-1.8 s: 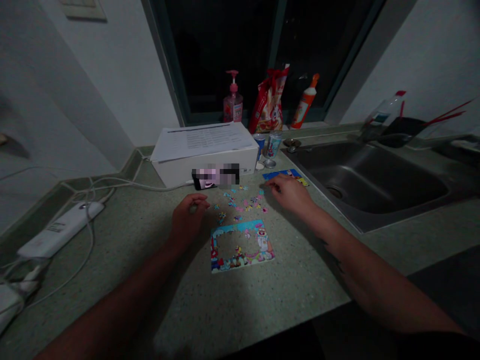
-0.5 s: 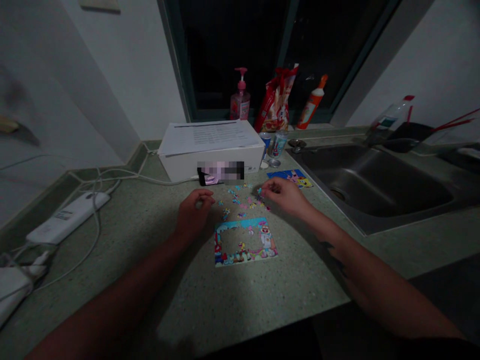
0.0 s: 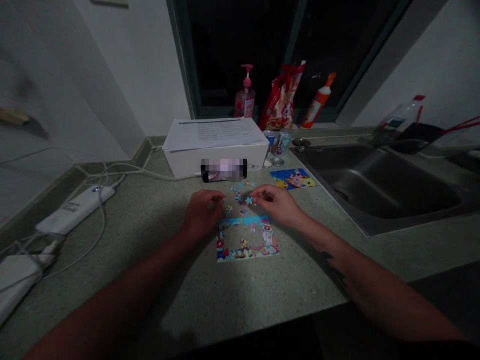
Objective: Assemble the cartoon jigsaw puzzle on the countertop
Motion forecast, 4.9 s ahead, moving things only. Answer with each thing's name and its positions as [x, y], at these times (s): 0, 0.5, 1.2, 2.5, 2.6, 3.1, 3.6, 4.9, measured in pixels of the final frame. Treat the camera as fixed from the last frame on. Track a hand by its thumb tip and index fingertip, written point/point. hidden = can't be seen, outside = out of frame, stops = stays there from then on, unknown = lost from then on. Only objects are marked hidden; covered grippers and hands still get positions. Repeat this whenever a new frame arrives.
turquoise puzzle piece: [249, 201] [241, 212] stops
left hand: [220, 201]/[224, 200] [235, 215]/[238, 214] stops
right hand: [252, 200]/[249, 199] [244, 211]/[242, 210] [246, 210]/[243, 209] [253, 204]/[249, 206] [252, 203]/[249, 206] [255, 198]/[253, 201] [248, 208]/[245, 209] [247, 214]/[244, 215]

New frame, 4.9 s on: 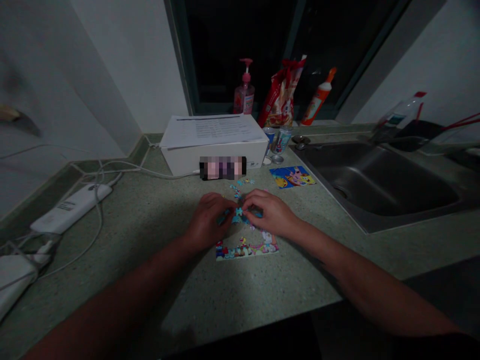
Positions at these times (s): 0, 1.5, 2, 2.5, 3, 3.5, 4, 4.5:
turquoise puzzle piece: [239, 212] [260, 222] stops
left hand: [232, 211]/[237, 210] [224, 206]/[231, 202] [224, 206]/[231, 202] [224, 205]/[231, 201] [225, 206]/[231, 202] [225, 206]/[231, 202] [221, 199]/[225, 196] [223, 198]/[227, 197]
right hand: [246, 212]/[243, 213] [267, 224]/[263, 225] [266, 225]/[263, 226] [259, 228]/[254, 224] [258, 227]/[255, 224] [261, 224]/[258, 228] [276, 186]/[271, 185] [266, 188]/[263, 190]

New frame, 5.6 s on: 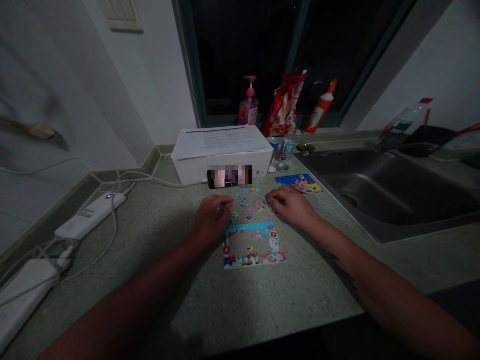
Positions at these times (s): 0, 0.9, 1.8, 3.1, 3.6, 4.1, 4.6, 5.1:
right hand: [273, 199]/[269, 201] [275, 201]/[271, 204] [281, 200]/[272, 198] [280, 200]/[271, 197] [278, 200]/[271, 198] [277, 198]/[271, 193] stops

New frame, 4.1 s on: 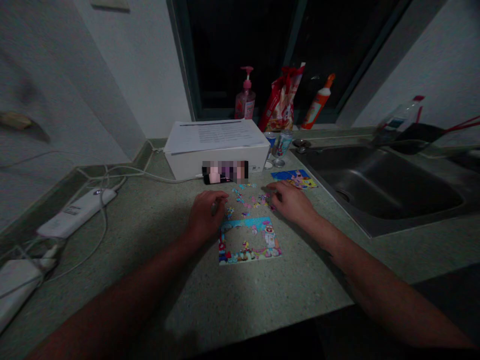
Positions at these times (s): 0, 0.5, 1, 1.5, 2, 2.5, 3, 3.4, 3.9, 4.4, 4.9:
small blue patterned puzzle piece: [253, 185] [253, 185] [253, 185] [253, 184] [253, 186] [257, 185] [257, 185] [256, 184] [233, 223] [230, 228] [229, 229]
right hand: [273, 194]/[266, 189] [272, 195]/[265, 191] [268, 190]/[265, 187] [251, 185]/[255, 184] [261, 189]/[252, 188] [263, 189]/[257, 186] [260, 189]/[257, 187] [262, 189]/[259, 188] [240, 225]/[234, 223] [234, 230]/[229, 230] [232, 231]/[229, 232]

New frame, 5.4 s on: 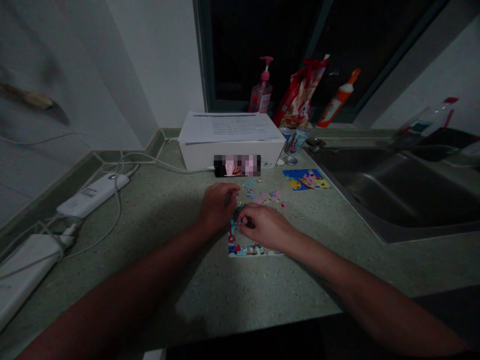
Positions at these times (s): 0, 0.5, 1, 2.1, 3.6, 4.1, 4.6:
left hand: [233, 193]/[238, 191] [233, 194]/[239, 191] [233, 194]/[239, 191] [211, 180]/[212, 177] [215, 183]/[218, 181] [218, 184]/[221, 184] [219, 185]/[221, 184]
right hand: [241, 227]/[237, 225] [240, 229]/[235, 227] [242, 226]/[238, 226] [280, 184]/[276, 183] [257, 199]/[251, 199] [264, 193]/[258, 196] [263, 195]/[258, 197]

